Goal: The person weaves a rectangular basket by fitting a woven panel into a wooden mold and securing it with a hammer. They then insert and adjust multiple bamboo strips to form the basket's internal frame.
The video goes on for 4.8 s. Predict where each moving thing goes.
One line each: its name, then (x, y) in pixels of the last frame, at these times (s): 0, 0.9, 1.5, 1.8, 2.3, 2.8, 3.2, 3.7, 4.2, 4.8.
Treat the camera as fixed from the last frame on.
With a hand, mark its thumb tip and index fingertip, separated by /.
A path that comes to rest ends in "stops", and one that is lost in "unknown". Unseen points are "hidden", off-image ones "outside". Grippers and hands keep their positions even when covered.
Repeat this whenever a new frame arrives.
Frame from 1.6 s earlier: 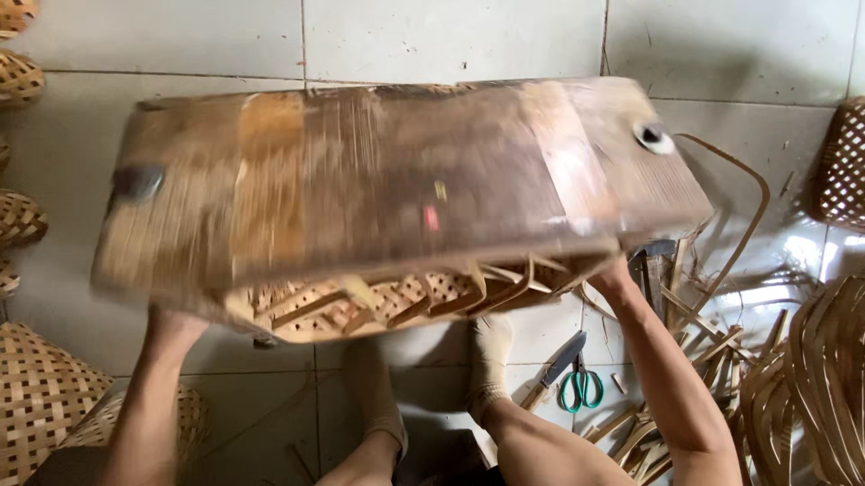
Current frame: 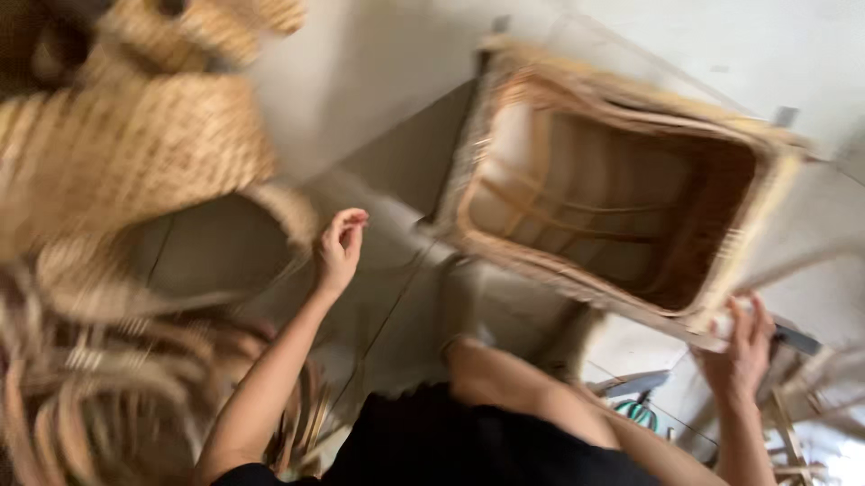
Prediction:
wooden mold with woven basket: (611, 196) (588, 188) stops
claw hammer with wooden handle: (781, 346) (795, 370) (793, 316) (660, 182) (711, 196) (708, 225) (719, 229) (743, 252) (646, 221) (617, 197)
flat bamboo stick: hidden (422, 142) (583, 126) (573, 119) (602, 130) (629, 137) (656, 146) (639, 140) (540, 107) (546, 96)
left hand: (360, 223)/(361, 213) (445, 155)/(442, 143) (590, 126)/(596, 124) (584, 122)/(589, 118) (608, 135)/(613, 132) (631, 148)/(646, 138) (655, 159)/(677, 147) (640, 149)/(643, 145) (549, 105)/(555, 105) (545, 100)/(550, 91)
right hand: (714, 322)/(736, 299) (746, 389)/(780, 387) (729, 351)/(731, 345) (644, 241)/(661, 216) (669, 255)/(688, 238) (675, 276)/(694, 260) (689, 280)/(710, 269) (706, 296)/(724, 283) (640, 273)/(656, 257) (627, 270)/(648, 241)

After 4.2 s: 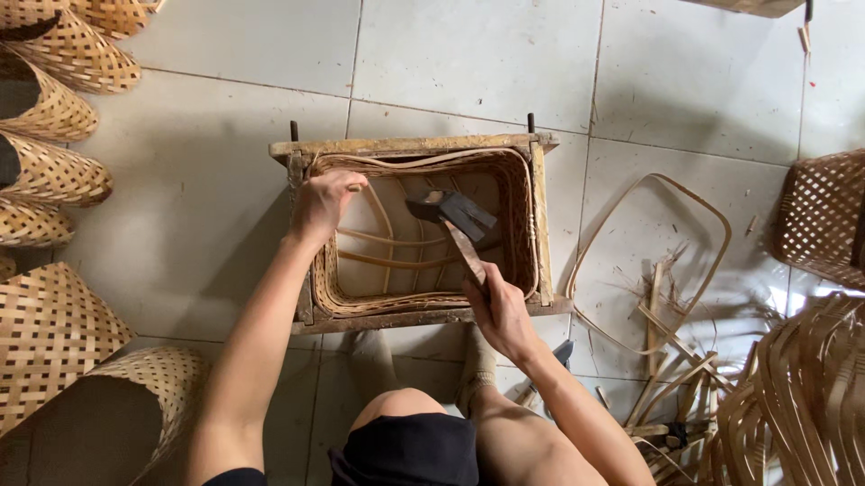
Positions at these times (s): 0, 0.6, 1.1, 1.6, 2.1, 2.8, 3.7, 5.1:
wooden mold with woven basket: (420, 232) (420, 232) (420, 232) (420, 232) (426, 246) (428, 241) (425, 230) (429, 215)
claw hammer with wooden handle: (461, 242) (432, 230) (609, 358) (593, 372) (595, 383) (595, 383) (595, 383) (590, 360)
flat bamboo stick: (351, 186) (345, 180) (262, 404) hidden hidden hidden hidden hidden
left hand: (358, 182)/(362, 180) (345, 183)/(346, 175) (267, 376)/(261, 384) (291, 311)/(273, 288) (305, 256)/(304, 227) (288, 232)/(280, 212) (298, 225)/(283, 208) (325, 189)/(292, 181)
right hand: (467, 285)/(472, 268) (458, 288)/(459, 259) (600, 387)/(612, 387) (591, 369)/(606, 359) (542, 237)/(541, 226) (602, 225)/(599, 222) (542, 241)/(541, 222) (598, 350)/(614, 347)

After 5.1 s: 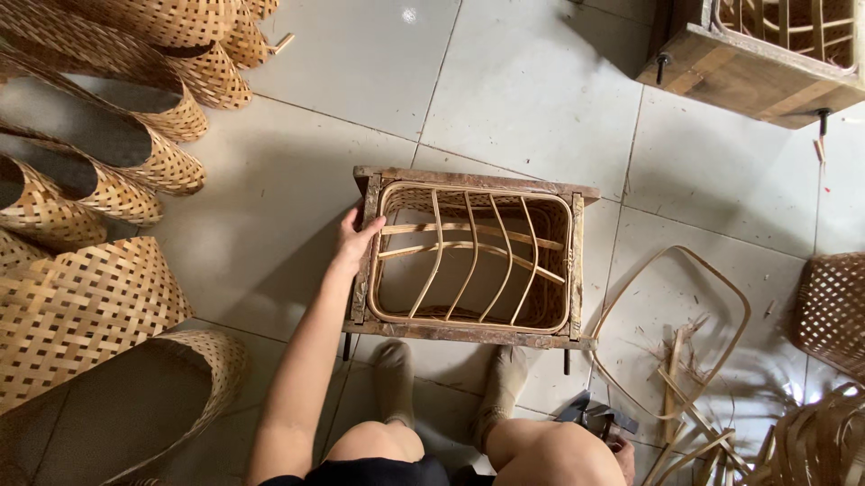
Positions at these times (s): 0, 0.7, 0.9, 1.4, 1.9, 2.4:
wooden mold with woven basket: (472, 259) (479, 256) (477, 255) (482, 259) (481, 253) (473, 278)
claw hammer with wooden handle: (607, 429) (449, 220) (411, 207) (432, 197) (636, 441) (594, 448)
left hand: (385, 221)/(355, 210) (389, 221)/(369, 207) (387, 221)/(373, 206) (391, 222)/(368, 206) (443, 337)/(455, 313) (451, 357)/(474, 340)
right hand: (619, 415)/(635, 414) (457, 244)/(449, 210) (417, 224)/(412, 188) (441, 214)/(438, 183) (626, 440)/(658, 436) (591, 461)/(621, 452)

